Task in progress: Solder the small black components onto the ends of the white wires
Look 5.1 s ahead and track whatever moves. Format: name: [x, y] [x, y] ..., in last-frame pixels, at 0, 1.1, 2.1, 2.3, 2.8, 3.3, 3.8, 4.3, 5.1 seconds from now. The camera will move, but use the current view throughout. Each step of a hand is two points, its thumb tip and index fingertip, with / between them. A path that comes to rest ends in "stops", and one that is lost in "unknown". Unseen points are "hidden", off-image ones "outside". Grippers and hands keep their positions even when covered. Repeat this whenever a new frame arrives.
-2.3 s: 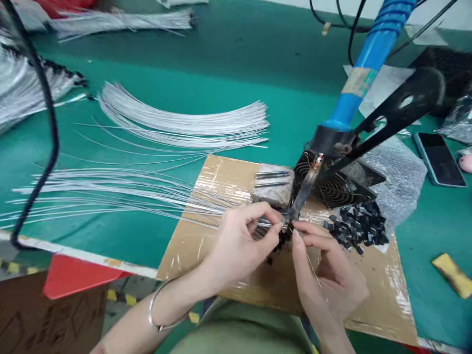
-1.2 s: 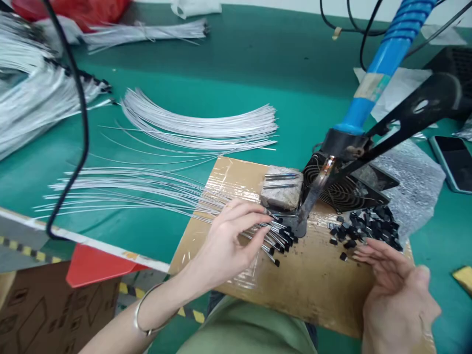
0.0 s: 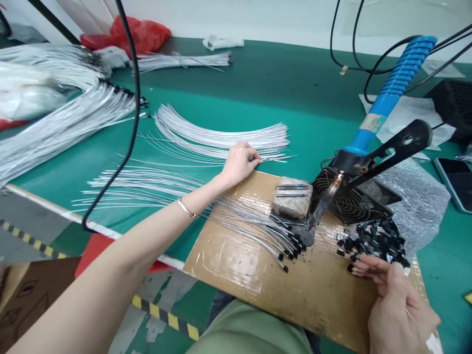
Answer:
thin solder wire: [404, 305] [383, 309] [322, 297] [327, 299] [339, 303] [333, 309] [365, 289] [337, 292] [338, 286]
white wire pair: [210, 158] [202, 185] [207, 213] [209, 215] [213, 218] [212, 216] [214, 218] stops
left hand: [260, 160]/[258, 162] [254, 215]/[245, 222] [283, 262]/[283, 272] [289, 263]/[281, 276] [293, 259]/[282, 268] [293, 268]/[282, 275] [294, 260]/[282, 268] [298, 257]/[288, 262] [298, 262]/[288, 268]
right hand: [395, 263]/[363, 260] [359, 271]/[342, 274] [294, 265]/[293, 282] [296, 263]/[293, 280] [299, 268]/[292, 272] [300, 274]/[292, 277] [382, 274]/[333, 267] [306, 261]/[296, 257] [304, 262]/[294, 264]

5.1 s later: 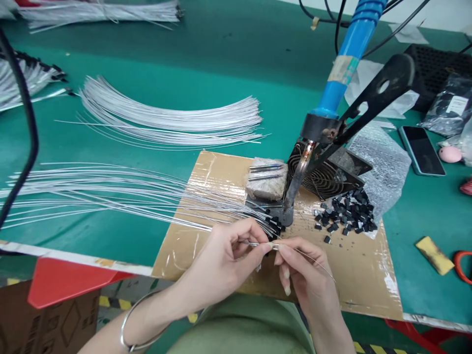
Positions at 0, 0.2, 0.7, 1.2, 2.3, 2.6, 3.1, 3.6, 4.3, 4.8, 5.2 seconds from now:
white wire pair: [170, 218] [169, 219] [169, 220] [168, 221] [165, 229] [166, 228] [165, 228] [167, 229] stops
left hand: [275, 246]/[266, 253] [272, 242]/[264, 250] [274, 240]/[264, 247] [271, 240]/[268, 250] [272, 237]/[271, 247] [273, 240]/[270, 250] [274, 239]/[269, 249] [274, 234]/[271, 242] [273, 237]/[270, 247] [271, 237]/[272, 247] [276, 236]/[273, 246]
right hand: [280, 245]/[271, 248] [285, 241]/[273, 241] [284, 243]/[275, 238] [283, 240]/[275, 244] [283, 241]/[277, 240] [285, 242]/[279, 246] [287, 242]/[279, 246] [301, 239]/[286, 238] [289, 238]/[281, 244] stops

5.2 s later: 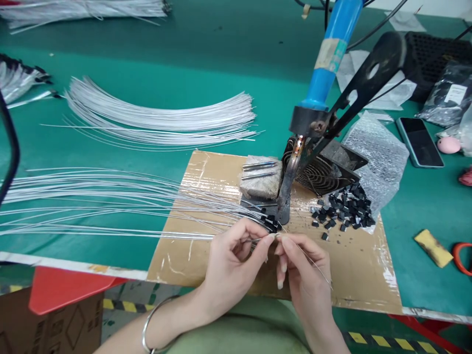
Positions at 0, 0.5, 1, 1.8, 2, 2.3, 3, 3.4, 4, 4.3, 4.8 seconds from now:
thin solder wire: [311, 262] [364, 268] [374, 268] [329, 257] [322, 256] [318, 257] [315, 260] [313, 261] [319, 260] [319, 261] [318, 255]
white wire pair: [159, 234] [156, 234] [157, 232] [159, 228] [160, 228] [162, 223] [163, 221] [162, 221] [165, 217] [165, 214] [164, 207]
small black component: [324, 236] [324, 236] [328, 231] [294, 232] [285, 231] [278, 231] [277, 231] [277, 231] [278, 220] [279, 216] [278, 210]
left hand: [271, 236]/[268, 246] [266, 231]/[270, 234] [267, 230]/[269, 238] [269, 229]/[270, 238] [269, 228]/[271, 236] [274, 229]/[274, 241] [275, 227]/[273, 239] [276, 227]/[274, 238] [271, 220]/[270, 230] [272, 215]/[272, 226] [273, 209]/[271, 216]
right hand: [283, 238]/[276, 241] [328, 240]/[323, 232] [329, 232]/[334, 236] [294, 224]/[291, 228] [288, 223]/[285, 225] [283, 225]/[280, 226] [281, 227]/[279, 227] [290, 228]/[280, 223] [303, 234]/[301, 252] [298, 233]/[299, 245] [293, 229]/[298, 243]

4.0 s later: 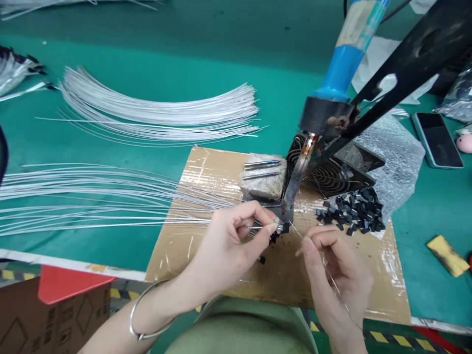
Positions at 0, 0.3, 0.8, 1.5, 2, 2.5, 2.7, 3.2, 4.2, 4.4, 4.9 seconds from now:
white wire pair: [159, 221] [158, 218] [158, 211] [159, 211] [155, 211] [153, 211] stops
small black component: [282, 227] [283, 222] [282, 216] stops
left hand: [274, 224]/[273, 235] [276, 220]/[275, 231] [276, 213]/[274, 221] [276, 212]/[273, 221] [275, 212]/[274, 221] [274, 213]/[274, 222] stops
right hand: [308, 240]/[306, 260] [304, 240]/[305, 253] [298, 234]/[304, 251] [299, 233]/[305, 251] [298, 235]/[303, 250] [298, 235]/[303, 251] [300, 232]/[303, 250] [295, 236]/[299, 249] [293, 238]/[296, 248] stops

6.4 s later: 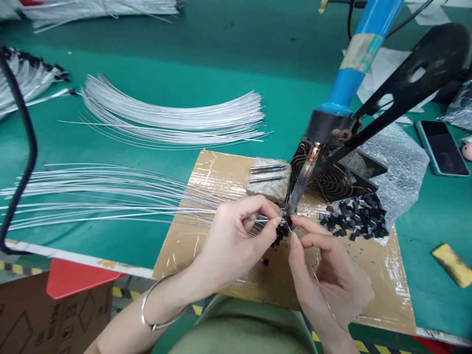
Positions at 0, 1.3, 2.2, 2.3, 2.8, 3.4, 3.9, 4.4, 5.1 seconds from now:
thin solder wire: [316, 276] [317, 277] [317, 278] [327, 274] [377, 247] [383, 253] [385, 259] [382, 259] [394, 272]
white wire pair: hidden hidden hidden hidden hidden hidden [149, 141] [162, 150] [139, 158]
left hand: [276, 219]/[278, 228] [277, 220]/[278, 229] [276, 221]/[276, 231] [270, 221]/[272, 230] [234, 188]/[242, 189] [216, 135]/[212, 138] [205, 139]/[203, 144] [221, 139]/[217, 145] [203, 169]/[196, 177]
right hand: [290, 240]/[292, 246] [291, 237]/[293, 242] [290, 240]/[292, 246] [303, 236]/[308, 239] [413, 242]/[363, 229] [402, 238]/[359, 230] [396, 236]/[360, 236] [392, 239]/[356, 234] [399, 248]/[357, 242]

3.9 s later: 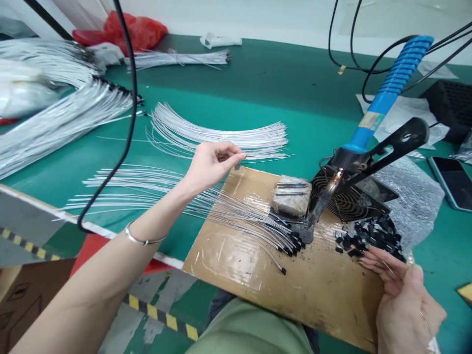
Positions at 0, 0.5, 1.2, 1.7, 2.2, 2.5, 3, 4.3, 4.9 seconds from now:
thin solder wire: [402, 282] [399, 284] [412, 298] [343, 293] [338, 293] [333, 294] [342, 296] [340, 291] [341, 285]
white wire pair: [206, 155] [207, 162] [203, 167] [204, 207] [205, 209] [205, 207] [208, 215] [211, 218] [213, 216]
left hand: [245, 157]/[241, 160] [252, 157]/[248, 162] [243, 180]/[236, 185] [261, 240]/[252, 247] [266, 247]/[255, 253] [288, 253]/[286, 262] [298, 256]/[291, 268] stops
right hand: [411, 259]/[375, 258] [407, 263]/[371, 256] [414, 272]/[372, 264] [301, 254]/[300, 266] [296, 257]/[296, 270] [300, 257]/[297, 271] [314, 257]/[302, 269] [306, 260]/[299, 259] [308, 260]/[301, 265]

